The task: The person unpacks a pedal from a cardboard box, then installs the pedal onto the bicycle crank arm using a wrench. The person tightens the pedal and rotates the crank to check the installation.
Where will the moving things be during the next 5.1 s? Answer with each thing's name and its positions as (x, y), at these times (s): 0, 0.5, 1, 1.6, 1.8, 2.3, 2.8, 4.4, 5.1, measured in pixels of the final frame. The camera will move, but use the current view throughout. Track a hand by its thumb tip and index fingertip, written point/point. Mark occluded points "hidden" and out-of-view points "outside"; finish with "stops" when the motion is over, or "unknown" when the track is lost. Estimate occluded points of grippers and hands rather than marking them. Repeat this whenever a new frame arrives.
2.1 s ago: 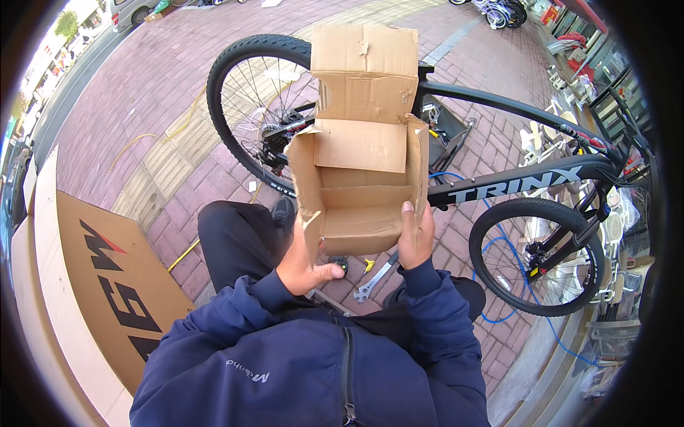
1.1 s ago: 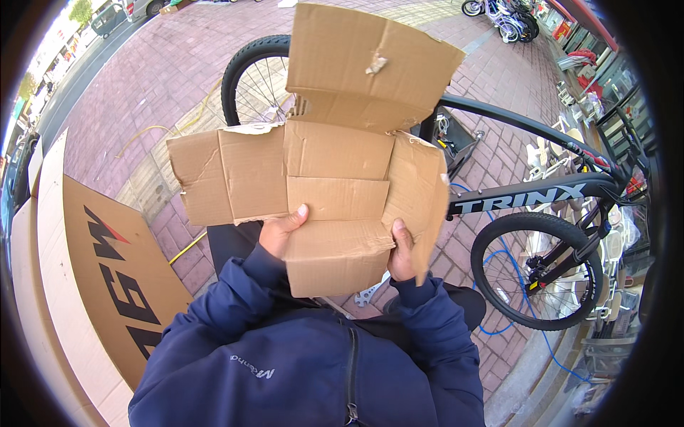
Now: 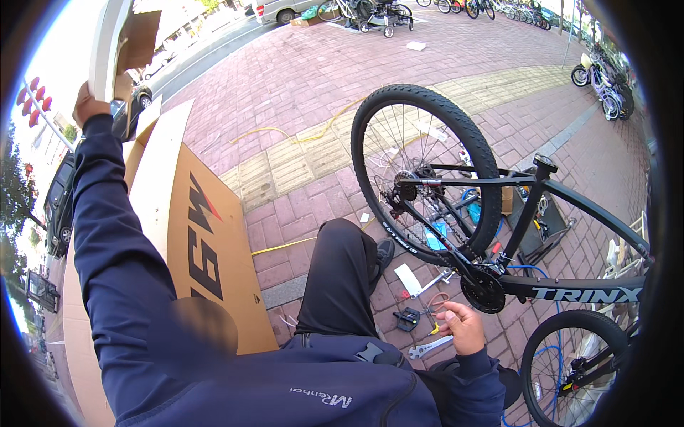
black bicycle pedal: (406, 318) (406, 318) (406, 318) (392, 332) (391, 329) (444, 279) (468, 277) (455, 278) (455, 269)
flat pedal wrench with black handle: (433, 345) (433, 345) (433, 345) (433, 345) (433, 345) (433, 345) (438, 343) (398, 366) (388, 362)
left hand: (103, 81)/(95, 77) (97, 179)/(88, 175) (431, 229)/(425, 217) (439, 257)/(442, 244) (439, 259)/(435, 248) (443, 269)/(454, 255) (465, 277)/(477, 270) (447, 280)/(460, 270) (451, 273)/(460, 264)
right hand: (446, 313)/(444, 305) (434, 313)/(430, 308) (418, 334)/(424, 332) (403, 324)/(404, 324) (403, 329)/(402, 328) (438, 298)/(431, 299) (433, 345)/(441, 350) (377, 354)/(375, 357) (373, 357)/(372, 360)

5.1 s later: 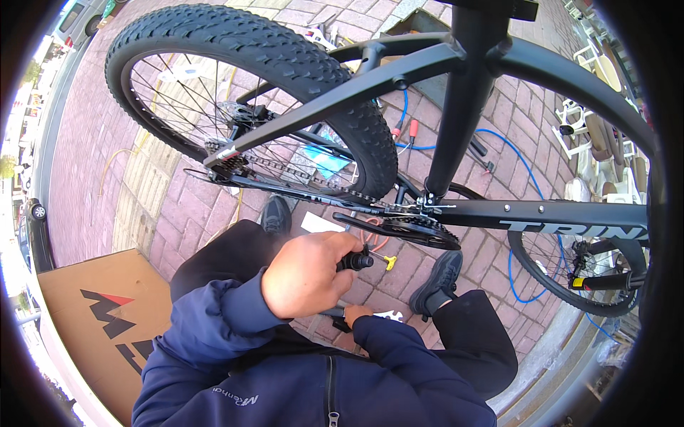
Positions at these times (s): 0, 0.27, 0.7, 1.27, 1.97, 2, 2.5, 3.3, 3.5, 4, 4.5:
black bicycle pedal: (354, 259) (355, 250) (353, 250) hidden hidden hidden (388, 253) stops
black bicycle pedal: (342, 323) (342, 323) (342, 322) (363, 343) (350, 321) (348, 316) (327, 270) stops
flat pedal wrench with black handle: (363, 315) (356, 316) (353, 319) (420, 311) (398, 314) (398, 313) (402, 302) (435, 286) (426, 262) (409, 240) (393, 236)
left hand: (349, 273)/(357, 247) (360, 262)/(367, 237) (356, 261)/(361, 236) (337, 230)/(348, 206) (377, 259)/(380, 258) (374, 254)/(375, 253) (351, 222)/(345, 225) (352, 220)/(345, 223) (353, 222)/(345, 224) (355, 220)/(346, 218) (349, 221)/(346, 223)
right hand: (348, 313)/(349, 314) (345, 317)/(346, 318) (342, 321)/(344, 320) (410, 299)/(423, 298) (395, 280)/(400, 283) (395, 277)/(398, 280) (401, 275)/(395, 280) (468, 276)/(454, 264) (468, 251)/(450, 244) (442, 230)/(434, 229) (417, 230)/(404, 225)

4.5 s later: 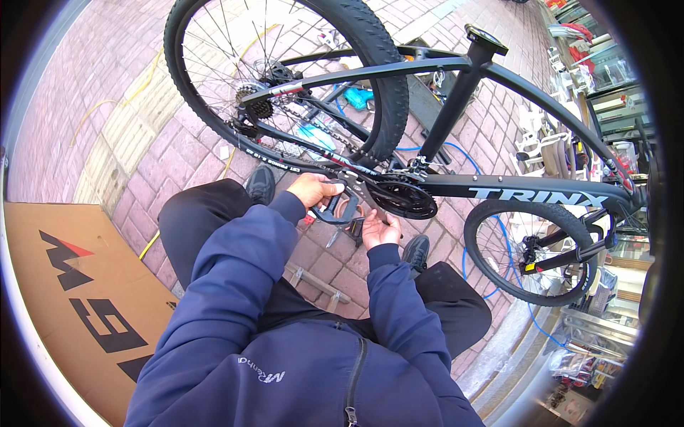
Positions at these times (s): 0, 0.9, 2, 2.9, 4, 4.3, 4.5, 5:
black bicycle pedal: (336, 207) (357, 239) (349, 200) (355, 204) (354, 204) stops
flat pedal wrench with black handle: (374, 208) (401, 238) (425, 188) (390, 243) (376, 231) stops
left hand: (342, 187)/(337, 190) (358, 231)/(351, 230) (365, 178)/(357, 183) (357, 172)/(360, 181) stops
right hand: (389, 213)/(378, 208) (409, 238)/(406, 238) (456, 187)/(447, 188) (371, 228)/(370, 231) (359, 220)/(352, 217) (354, 221)/(349, 222) (356, 219)/(350, 218) (357, 218)/(353, 215)

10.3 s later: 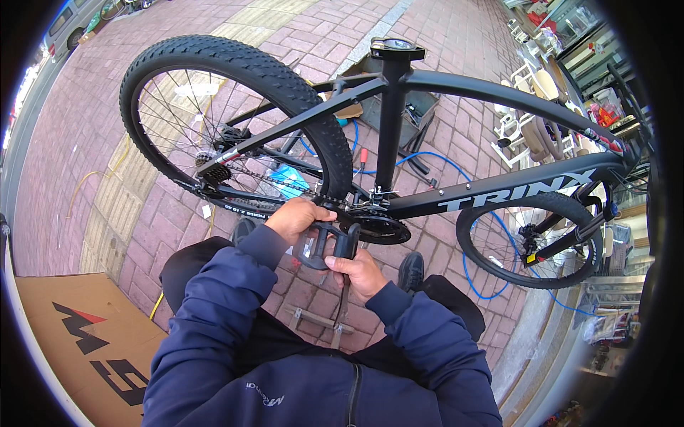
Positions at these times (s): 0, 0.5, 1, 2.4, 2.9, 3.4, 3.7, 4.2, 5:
black bicycle pedal: (320, 247) (322, 245) (321, 242) (310, 236) (397, 281) (319, 241) (401, 283) (303, 250) (384, 281)
flat pedal wrench with black handle: (347, 271) (361, 264) (414, 214) (364, 211) (423, 247) (390, 209) (414, 246) (359, 223) (400, 247)
left hand: (331, 212)/(332, 217) (332, 211)/(331, 218) (321, 238)/(318, 229) (318, 240)/(306, 229) (313, 224)/(300, 206) (294, 173)/(286, 163) (281, 136)/(270, 125) (286, 138)/(277, 129) (280, 137)/(272, 126)
right hand: (328, 257)/(324, 256) (338, 244)/(340, 252) (479, 199)/(447, 194) (391, 188)/(386, 195) (433, 229)/(438, 238) (440, 198)/(432, 200) (416, 230)/(425, 235) (395, 211)/(391, 217) (404, 230)/(411, 235)

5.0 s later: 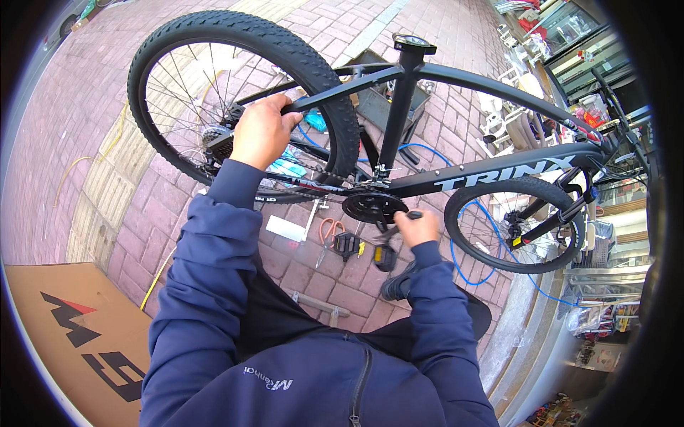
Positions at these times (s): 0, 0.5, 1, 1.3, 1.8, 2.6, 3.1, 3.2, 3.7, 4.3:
black bicycle pedal: (384, 257) (314, 236) (326, 214) (413, 253) (350, 248) (439, 234) (448, 233) stops
flat pedal wrench with black handle: (398, 225) (360, 214) (391, 183) (432, 219) (375, 225) (471, 191) (472, 181) (472, 179) (485, 199) (479, 209)
right hand: (402, 210)/(408, 215) (388, 201)/(385, 208) (438, 169)/(430, 172) (440, 200)/(448, 205) (389, 207)/(389, 215) (513, 164)/(501, 177) (485, 156)/(487, 168) (485, 152)/(487, 162) (518, 173)/(511, 184) (524, 184)/(517, 194)

